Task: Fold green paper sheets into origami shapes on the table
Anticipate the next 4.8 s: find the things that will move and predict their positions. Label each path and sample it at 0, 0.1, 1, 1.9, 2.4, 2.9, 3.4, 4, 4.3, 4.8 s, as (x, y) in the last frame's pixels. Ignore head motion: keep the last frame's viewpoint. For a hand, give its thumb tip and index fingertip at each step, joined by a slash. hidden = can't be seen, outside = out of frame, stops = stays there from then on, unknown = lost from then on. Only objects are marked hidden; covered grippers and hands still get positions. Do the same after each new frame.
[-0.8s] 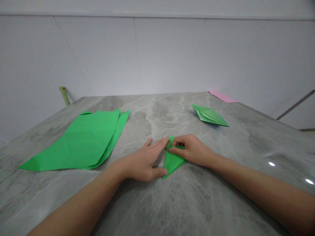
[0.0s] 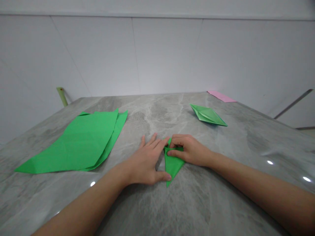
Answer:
left hand: (173, 182)/(172, 140) (173, 181)/(172, 140) (173, 183)/(169, 147) (171, 175)/(168, 153) (170, 177)/(168, 151) (172, 186)/(168, 149) (171, 185)/(168, 145) (170, 184)/(168, 146) (170, 183)/(169, 148) (170, 185)/(167, 151)
right hand: (168, 154)/(174, 154) (167, 153)/(173, 155) (167, 153)/(172, 153) (168, 152)/(172, 153) (168, 151)/(173, 151) (168, 150)/(172, 150) (169, 177)/(158, 143) (172, 174)/(158, 141) (175, 172)/(160, 141) (179, 166)/(164, 139)

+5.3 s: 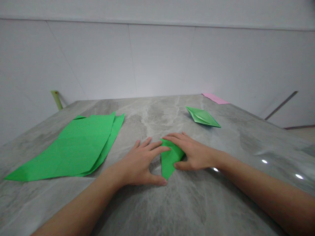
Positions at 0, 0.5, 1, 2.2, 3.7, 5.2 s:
partly folded green paper sheet: (172, 156) (172, 155) (173, 155) (173, 154) (165, 157) (164, 157)
right hand: (176, 167)/(162, 139) (178, 164)/(164, 137) (180, 160)/(167, 136) (192, 143)/(175, 132) (171, 153)/(167, 127) (170, 155)/(173, 121)

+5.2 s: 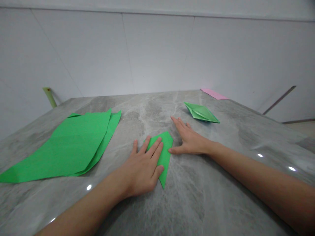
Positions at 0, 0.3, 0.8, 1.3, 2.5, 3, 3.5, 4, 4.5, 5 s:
partly folded green paper sheet: (161, 154) (161, 154) (159, 149) (160, 149) (161, 145) (160, 144) (158, 140) (171, 161) (173, 165) (158, 176)
left hand: (164, 167)/(164, 146) (160, 168)/(167, 148) (158, 163)/(171, 157) (148, 172)/(176, 155) (160, 153)/(160, 145) (157, 144)/(159, 141) (144, 134)/(150, 133) (151, 169)/(170, 171) (161, 161)/(166, 157) (151, 150)/(148, 139)
right hand: (168, 152)/(171, 118) (175, 134)/(177, 113) (169, 155)/(163, 127) (174, 147)/(168, 121) unknown

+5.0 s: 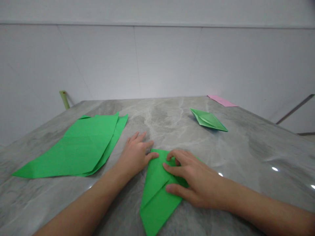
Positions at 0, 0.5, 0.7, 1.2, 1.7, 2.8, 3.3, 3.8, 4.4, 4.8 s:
partly folded green paper sheet: (163, 184) (163, 178) (164, 176) (165, 177) (167, 172) stops
left hand: (155, 155)/(153, 144) (163, 164)/(164, 160) (164, 171)/(170, 158) (164, 169)/(166, 151) (164, 164)/(162, 144) (163, 173)/(170, 166) (161, 172)/(168, 166) (160, 171)/(169, 166) (168, 184)/(155, 159) (161, 178)/(145, 166)
right hand: (167, 190)/(164, 175) (167, 175)/(165, 173) (170, 169)/(167, 169) (169, 169)/(162, 159) (169, 163)/(166, 160) (170, 170)/(178, 179) (171, 172)/(178, 180) (169, 170)/(173, 178) (169, 169)/(178, 178) (169, 169)/(178, 178)

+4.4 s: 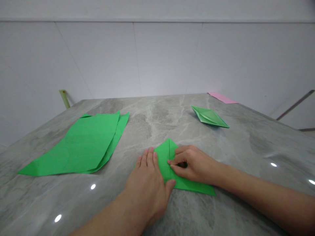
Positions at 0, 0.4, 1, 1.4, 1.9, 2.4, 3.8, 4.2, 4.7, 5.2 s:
partly folded green paper sheet: (169, 169) (169, 169) (168, 169) (164, 167) (165, 170) (181, 172) (176, 178) (173, 178) (184, 175) (174, 167)
left hand: (172, 180)/(157, 155) (164, 174)/(148, 163) (161, 164)/(178, 154) (164, 160)/(169, 160) (165, 161)/(167, 164) (169, 155)/(174, 148) (174, 167)/(176, 149) (171, 163)/(174, 148) (171, 164)/(173, 148) (170, 162)/(171, 146)
right hand: (171, 165)/(181, 173) (172, 165)/(181, 173) (172, 165)/(175, 173) (174, 181)/(167, 172) (174, 158)/(171, 152) (174, 148)/(182, 122) (177, 139)/(189, 118) (174, 149)/(182, 125) (174, 156)/(180, 126) (168, 153)/(176, 125)

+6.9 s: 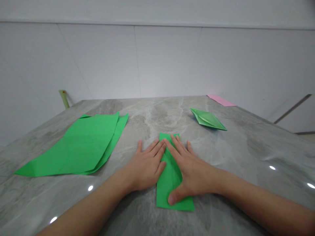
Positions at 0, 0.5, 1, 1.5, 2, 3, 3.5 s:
partly folded green paper sheet: (171, 169) (173, 174) (172, 183) (172, 184) (170, 171) (160, 151) (166, 151)
left hand: (166, 163)/(168, 145) (166, 178)/(173, 155) (170, 191)/(180, 170) (170, 190)/(181, 168) (168, 171)/(171, 157) unknown
right hand: (169, 204)/(165, 140) (170, 165)/(176, 127) (173, 173)/(173, 129) (176, 154)/(185, 125) (176, 140)/(181, 146) (190, 165)/(181, 173) (171, 163)/(158, 155)

